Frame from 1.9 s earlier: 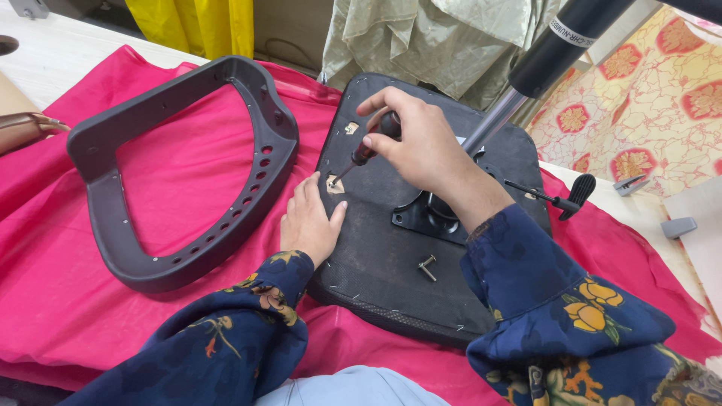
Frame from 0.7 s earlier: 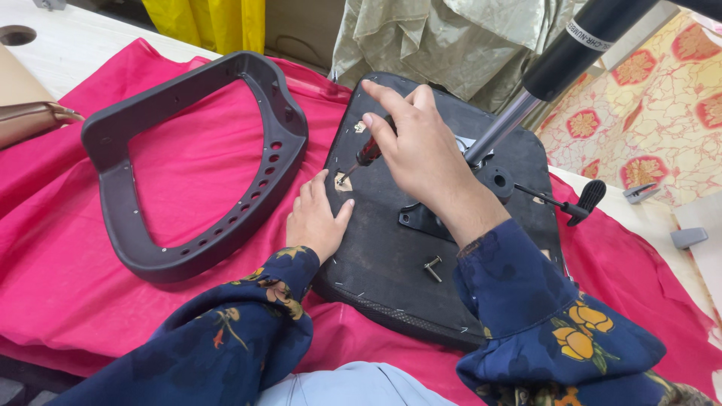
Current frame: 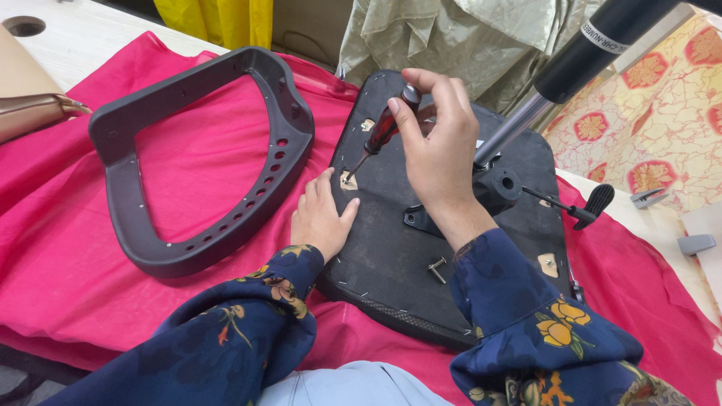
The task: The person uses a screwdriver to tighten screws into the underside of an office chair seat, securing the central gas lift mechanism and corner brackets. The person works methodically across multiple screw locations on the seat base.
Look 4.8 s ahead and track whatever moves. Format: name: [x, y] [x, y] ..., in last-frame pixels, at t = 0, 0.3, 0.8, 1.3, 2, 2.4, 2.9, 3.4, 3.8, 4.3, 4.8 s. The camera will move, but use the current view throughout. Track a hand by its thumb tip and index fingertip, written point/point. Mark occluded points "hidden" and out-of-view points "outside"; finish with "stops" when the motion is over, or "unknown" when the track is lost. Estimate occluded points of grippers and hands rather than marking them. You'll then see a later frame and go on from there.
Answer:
left hand: [356, 203]/[327, 169] [356, 202]/[327, 168] [357, 203]/[326, 169] [355, 203]/[330, 170] [356, 203]/[341, 174] stops
right hand: [394, 101]/[405, 77] [385, 104]/[397, 83] [399, 100]/[403, 85] [402, 98]/[407, 85] [382, 104]/[395, 92] [389, 103]/[392, 86] [391, 104]/[393, 90] [392, 105]/[400, 83] [371, 109]/[387, 94] [377, 110]/[385, 91] [397, 104]/[401, 90]

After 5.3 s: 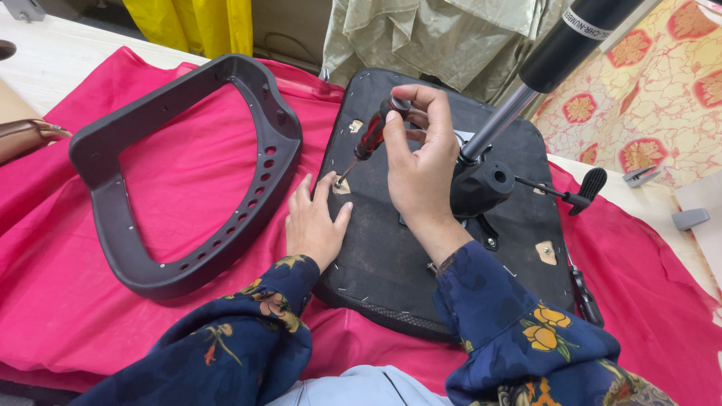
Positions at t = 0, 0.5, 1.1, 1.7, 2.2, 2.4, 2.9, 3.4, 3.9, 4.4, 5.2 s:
left hand: [348, 207]/[329, 174] [347, 185]/[341, 175] stops
right hand: [392, 112]/[398, 93] [393, 112]/[397, 94] [386, 107]/[387, 93] [377, 101]/[376, 90] [378, 103]/[380, 87] [377, 106]/[378, 88] [375, 104]/[377, 91] [382, 101]/[386, 93] [386, 100]/[388, 91] [384, 99]/[392, 90] [392, 99]/[388, 81]

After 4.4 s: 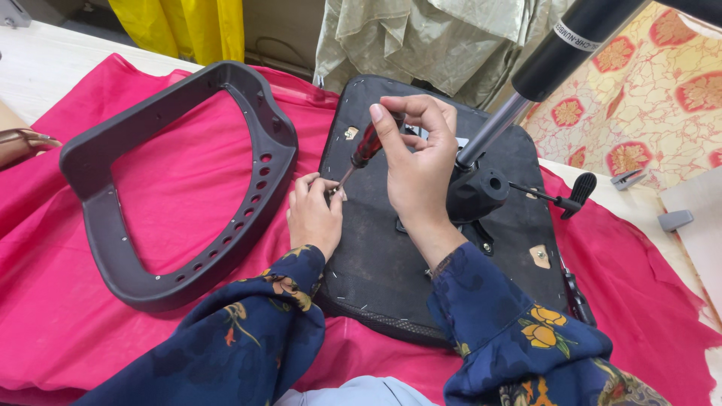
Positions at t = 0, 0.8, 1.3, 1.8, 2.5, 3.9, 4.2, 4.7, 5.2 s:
red and black screwdriver: [367, 148] [366, 146] [366, 147] [374, 160] [410, 245] [395, 250] [391, 249] [392, 247] [392, 242]
right hand: [378, 113]/[385, 104] [386, 112]/[381, 95] [385, 113]/[385, 101] [383, 136]/[399, 117] [403, 278]/[400, 242] [395, 275]/[390, 247] [386, 276]/[385, 246] [389, 269]/[385, 245] [390, 269]/[388, 243]

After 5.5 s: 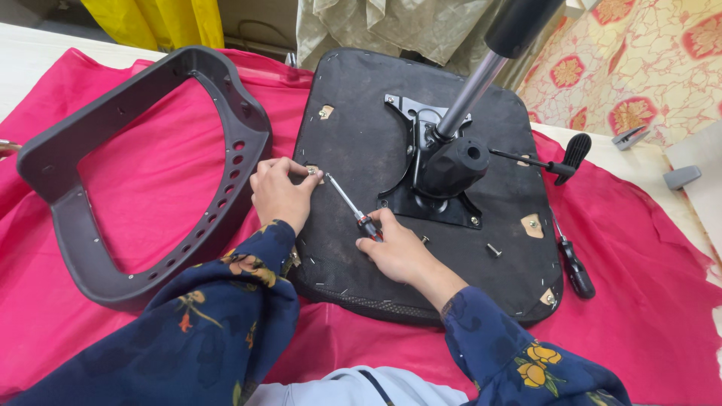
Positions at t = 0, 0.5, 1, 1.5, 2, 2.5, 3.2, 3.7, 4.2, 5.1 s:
left hand: [319, 175]/[304, 176] [315, 173]/[315, 165] [320, 171]/[305, 169] [318, 172]/[308, 172] [316, 176]/[313, 164] [321, 169]/[304, 171] [321, 169]/[303, 173] [316, 175]/[310, 169] [322, 170]/[306, 172] [320, 171]/[303, 173]

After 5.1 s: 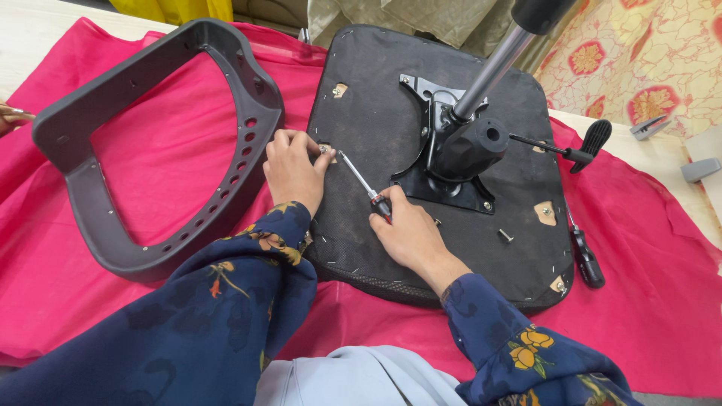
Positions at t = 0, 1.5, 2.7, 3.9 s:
red and black screwdriver: [380, 204] [392, 200] [461, 220] [411, 212]
silver screw: [324, 149] [332, 140] [428, 213] hidden
left hand: [333, 153]/[316, 153] [341, 150]/[333, 146] [430, 229]/[433, 209] [321, 229]/[312, 212]
right hand: [374, 217]/[385, 201] [378, 210]/[382, 208] [436, 225]/[456, 229] [400, 235]/[411, 217]

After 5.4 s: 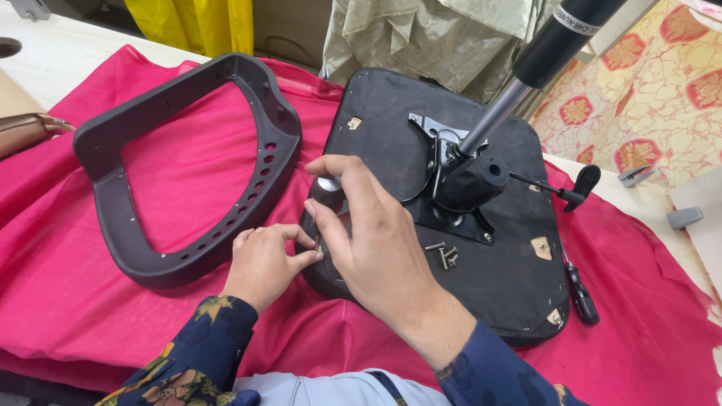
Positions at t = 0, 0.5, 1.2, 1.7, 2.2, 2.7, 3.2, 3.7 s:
red and black screwdriver: [325, 206] [331, 206] [333, 213] [337, 208] [335, 208] [334, 208] [337, 220] [332, 219]
left hand: [319, 256]/[307, 253] [321, 253]/[308, 245] [321, 252]/[309, 244] [319, 251]/[314, 240] [317, 252]/[320, 239] [319, 252]/[314, 243] [319, 256]/[312, 248] [317, 255]/[319, 240]
right hand: [312, 204]/[318, 167] [339, 186]/[341, 158] [339, 186]/[347, 169] [343, 188]/[350, 169] [340, 186]/[351, 167] [340, 174]/[342, 163] [341, 183]/[342, 167] [336, 189]/[336, 169]

